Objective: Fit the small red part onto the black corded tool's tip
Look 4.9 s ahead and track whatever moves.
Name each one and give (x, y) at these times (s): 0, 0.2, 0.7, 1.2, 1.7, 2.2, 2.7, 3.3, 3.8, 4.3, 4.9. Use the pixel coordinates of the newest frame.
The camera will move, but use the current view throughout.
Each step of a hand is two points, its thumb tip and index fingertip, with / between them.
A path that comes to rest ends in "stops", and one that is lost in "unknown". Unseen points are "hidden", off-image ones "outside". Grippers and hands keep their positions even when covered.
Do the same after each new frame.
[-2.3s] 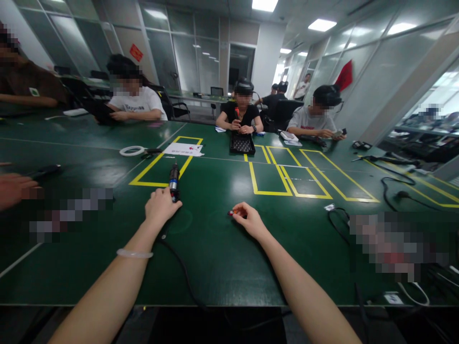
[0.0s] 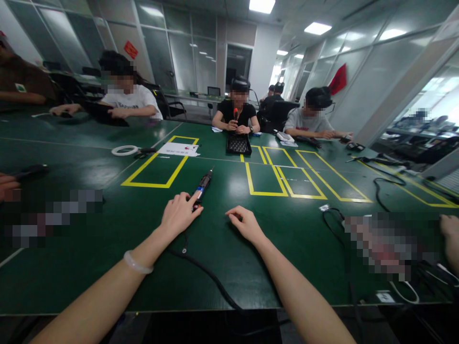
black corded electric screwdriver: (200, 190) (176, 184) (140, 184) (138, 184) (138, 185) (138, 185) (138, 185) (138, 185) (138, 185) (139, 183) (148, 186)
small red part: hidden hidden hidden (138, 194) (181, 206) (226, 218) stops
left hand: (201, 207)/(200, 193) (178, 200)/(173, 188) (147, 196)/(137, 190) (144, 192)/(135, 193) (221, 215)/(225, 198) (225, 217)/(227, 201) (223, 216)/(225, 215) (223, 218)/(226, 216) (225, 217)/(226, 216) (152, 184)/(138, 176) (158, 197)/(147, 189)

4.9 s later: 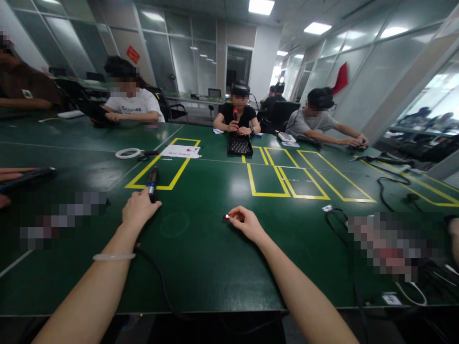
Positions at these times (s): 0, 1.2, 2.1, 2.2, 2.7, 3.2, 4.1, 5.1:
black corded electric screwdriver: (151, 188) (227, 200) (226, 201) (226, 201) (226, 200) (225, 200) (210, 196) (153, 186)
small red part: (227, 218) (230, 216) (229, 215) (230, 215) (229, 218) (226, 220) (205, 215) hidden
left hand: (161, 199)/(151, 191) (229, 222)/(226, 204) (229, 224)/(225, 204) (229, 224)/(225, 203) (228, 224)/(225, 203) (228, 224)/(224, 204) (210, 214)/(206, 197) (160, 201)/(152, 194)

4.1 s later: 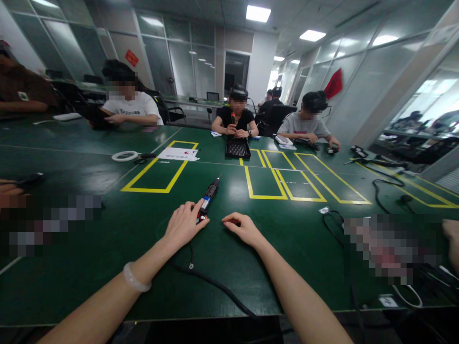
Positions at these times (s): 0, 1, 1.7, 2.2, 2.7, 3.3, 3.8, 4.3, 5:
black corded electric screwdriver: (207, 200) (149, 189) (147, 191) (147, 191) (147, 191) (147, 191) (148, 191) (162, 191) (220, 204)
small red part: (202, 218) hidden hidden hidden (227, 221) (226, 218) (226, 220) stops
left hand: (207, 218)/(203, 200) (156, 204)/(149, 197) (211, 207)/(213, 209) (225, 220)/(229, 209) (227, 226)/(228, 221) (214, 210)/(216, 207) (156, 201)/(146, 195) (170, 206)/(160, 196) (218, 229)/(218, 207)

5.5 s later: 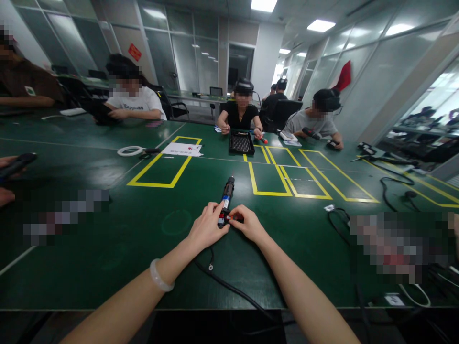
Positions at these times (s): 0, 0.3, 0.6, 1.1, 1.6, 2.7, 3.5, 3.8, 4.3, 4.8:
black corded electric screwdriver: (227, 199) (226, 198) (225, 198) (225, 198) (200, 188) (149, 183) stops
small red part: (228, 218) (227, 218) (225, 217) (223, 218) hidden (150, 193) (230, 216) stops
left hand: (227, 224)/(225, 203) (228, 222)/(225, 203) (228, 220)/(225, 203) (226, 219)/(223, 200) (202, 204)/(197, 190) (156, 195)/(146, 193) (232, 214)/(236, 201) (227, 207)/(233, 203) (230, 220)/(232, 214) (229, 213)/(227, 214)

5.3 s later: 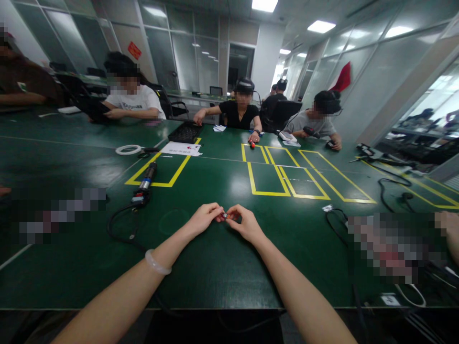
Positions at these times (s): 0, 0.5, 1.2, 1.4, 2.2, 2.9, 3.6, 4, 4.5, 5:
black corded electric screwdriver: (145, 183) (146, 182) (174, 185) (202, 190) (223, 199) (223, 199) (216, 194) (174, 182) (149, 181) (146, 183)
left hand: (226, 209)/(224, 216) (163, 188)/(149, 179) (181, 199)/(171, 189) (204, 208)/(198, 193) (225, 221)/(222, 204) (226, 220)/(222, 203) (215, 212)/(212, 196) (176, 195)/(169, 186) (154, 196)/(148, 188) (169, 189)/(170, 186)

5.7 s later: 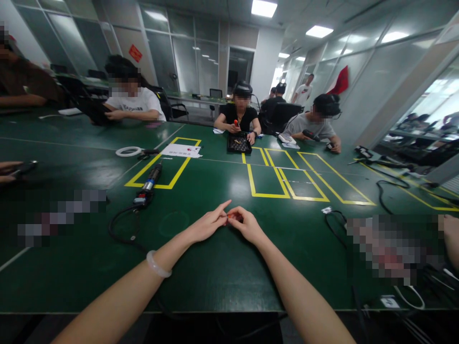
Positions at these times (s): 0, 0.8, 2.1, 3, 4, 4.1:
black corded electric screwdriver: (148, 185) (148, 185) (160, 185) (226, 201) (215, 195) (209, 193)
left hand: (227, 217)/(233, 201) (228, 220)/(229, 215) (167, 201)/(156, 193) (226, 226)/(224, 205) (215, 214)/(216, 197) (207, 211)/(207, 194)

